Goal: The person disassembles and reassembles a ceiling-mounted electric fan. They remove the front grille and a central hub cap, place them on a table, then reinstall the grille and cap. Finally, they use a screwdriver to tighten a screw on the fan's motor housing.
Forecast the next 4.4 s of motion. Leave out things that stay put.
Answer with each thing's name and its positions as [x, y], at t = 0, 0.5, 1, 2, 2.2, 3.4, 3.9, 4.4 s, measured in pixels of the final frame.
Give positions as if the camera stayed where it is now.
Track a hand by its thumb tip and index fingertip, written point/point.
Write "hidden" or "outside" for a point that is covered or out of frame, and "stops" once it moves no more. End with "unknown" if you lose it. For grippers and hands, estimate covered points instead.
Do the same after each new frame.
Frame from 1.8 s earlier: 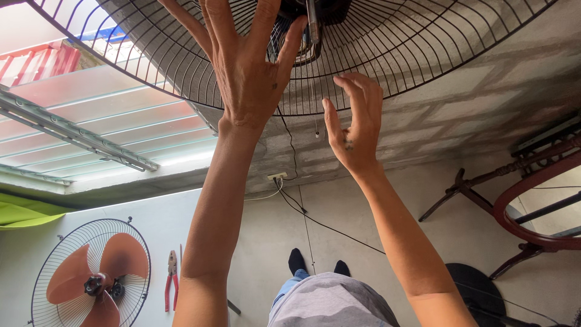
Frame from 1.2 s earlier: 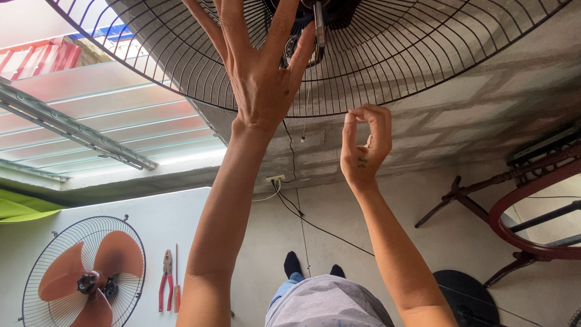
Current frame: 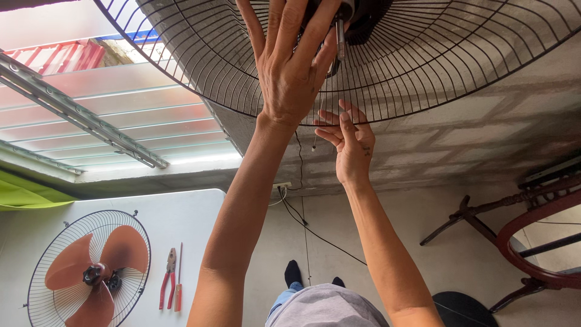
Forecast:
black wire rear fan grille: [334, 40] [335, 41] [333, 42] [334, 42] [333, 41] [329, 42] [323, 48] [321, 50]
left hand: [336, 29]/[337, 0] [337, 27]/[338, 1] [330, 24]/[335, 3] [330, 25]/outside [332, 25]/outside [331, 31]/outside [334, 28]/outside [333, 31]/outside
right hand: [344, 113]/[339, 101] [343, 110]/[337, 93] [338, 113]/[333, 99] [335, 114]/[332, 100] [335, 114]/[332, 101] [338, 105]/[333, 93] [338, 118]/[334, 105] [337, 126]/[333, 114]

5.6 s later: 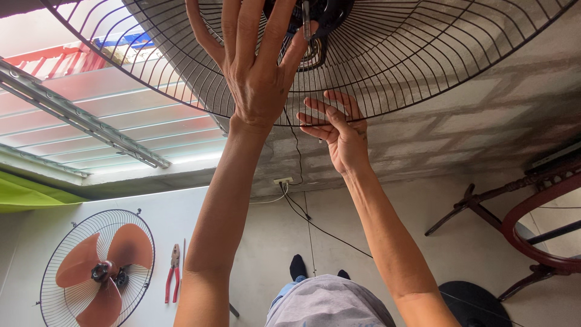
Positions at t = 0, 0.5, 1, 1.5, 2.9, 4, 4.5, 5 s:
black wire rear fan grille: [310, 40] [308, 41] [307, 45] [309, 51] [291, 100] [211, 143] [208, 142] [200, 153]
left hand: [311, 25]/outside [316, 28]/outside [317, 34]/[295, 8] [316, 42]/[291, 13] [305, 105]/[265, 63] [205, 145]/[148, 106] [138, 187]/[73, 171] [77, 262]/outside
right hand: [330, 106]/[326, 93] [329, 106]/[325, 93] [328, 104]/[325, 91] [329, 120]/[325, 106] [319, 171]/[315, 153] [262, 206]/[257, 187] [249, 209]/[244, 191] [244, 215]/[238, 196]

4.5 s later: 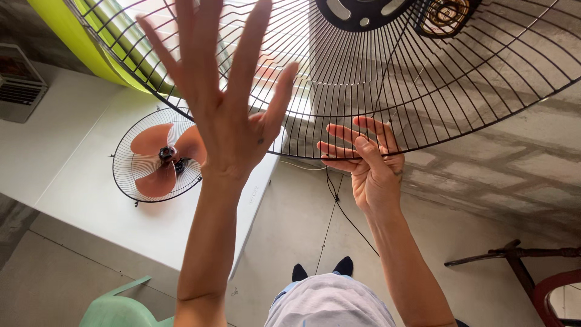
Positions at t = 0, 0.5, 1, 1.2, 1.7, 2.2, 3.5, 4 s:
black wire rear fan grille: [350, 55] [335, 64] [298, 81] [285, 85] [243, 86] [227, 93] [178, 100] [130, 120]
left hand: [290, 66]/[262, 16] [211, 117]/[152, 97] [210, 144]/[156, 104] [200, 149]/[148, 112] [188, 168]/[124, 128] [177, 172]/[112, 135] [151, 199]/[89, 170] [111, 226]/[38, 203]
right hand: [359, 138]/[357, 120] [352, 142]/[348, 123] [333, 149]/[329, 132] [325, 151]/[319, 134] [305, 139]/[295, 121] [295, 139]/[285, 114] [258, 133]/[243, 107] [221, 141]/[205, 119]

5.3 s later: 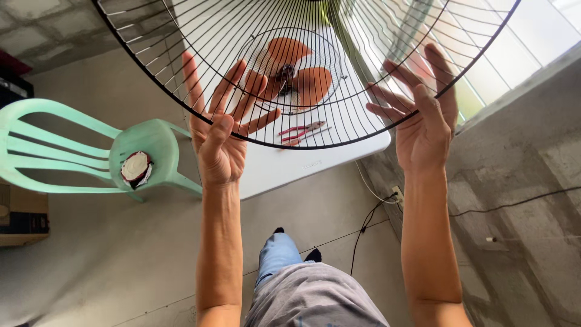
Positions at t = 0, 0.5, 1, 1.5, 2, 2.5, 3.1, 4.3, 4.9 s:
black wire rear fan grille: [307, 47] [295, 29] [289, 0] [289, 3] [299, 8] [302, 18] [299, 40] [297, 66] [295, 69]
left hand: [230, 118]/[185, 59] [228, 99]/[192, 53] [226, 61]/[200, 26] [232, 57]/[212, 29] [245, 56]/[230, 36] [258, 60]/[245, 45] [263, 71]/[254, 62] [270, 91]/[262, 86] [270, 95]/[262, 90]
right hand: [421, 87]/[432, 46] [390, 79]/[399, 42] [372, 54]/[380, 28] [359, 56]/[366, 34] [359, 56]/[365, 42] [352, 57]/[357, 47] [339, 73]/[343, 66] [328, 93]/[332, 89] [326, 95]/[329, 90]

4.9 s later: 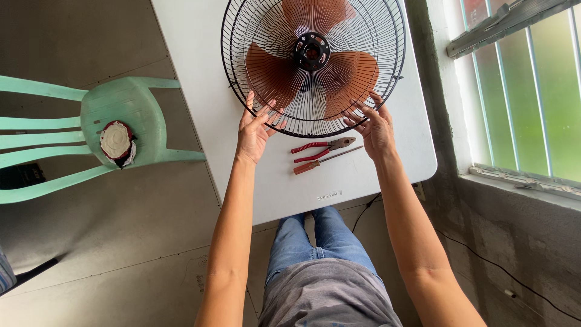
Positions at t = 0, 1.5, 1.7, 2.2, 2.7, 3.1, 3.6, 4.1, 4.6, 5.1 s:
black wire rear fan grille: [312, 53] [307, 59] [307, 60] [304, 60] [304, 63] [301, 58] [299, 56] [297, 83] stops
left hand: [266, 116]/[251, 91] [262, 117]/[241, 104] [257, 113]/[239, 102] [248, 114]/[240, 104] [254, 122]/[234, 105] [251, 118]/[232, 100] [248, 115]/[229, 100] [247, 118]/[221, 109] [278, 153]/[246, 120] [352, 249]/[323, 173]
right hand: [363, 109]/[369, 91] [367, 108]/[369, 98] [365, 109]/[370, 99] [362, 110]/[370, 102] [358, 114]/[366, 105] [356, 109]/[364, 99] [354, 109]/[362, 97] [364, 109]/[386, 97] [371, 165]/[400, 131] [401, 272]/[466, 238]

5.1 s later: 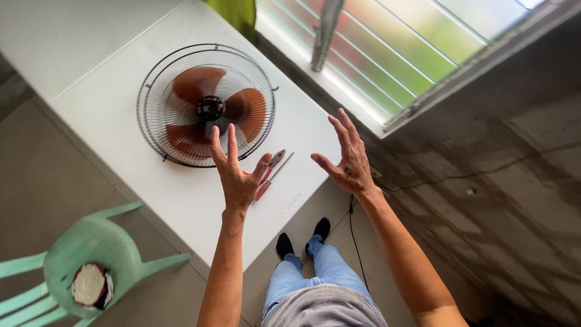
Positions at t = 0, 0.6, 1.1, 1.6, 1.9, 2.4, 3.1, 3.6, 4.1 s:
left hand: [272, 158]/[231, 126] [401, 202]/[372, 133] [490, 238]/[503, 162] outside outside outside outside outside outside
right hand: [313, 158]/[331, 117] [408, 212]/[457, 165] [516, 272]/outside outside outside outside outside outside outside

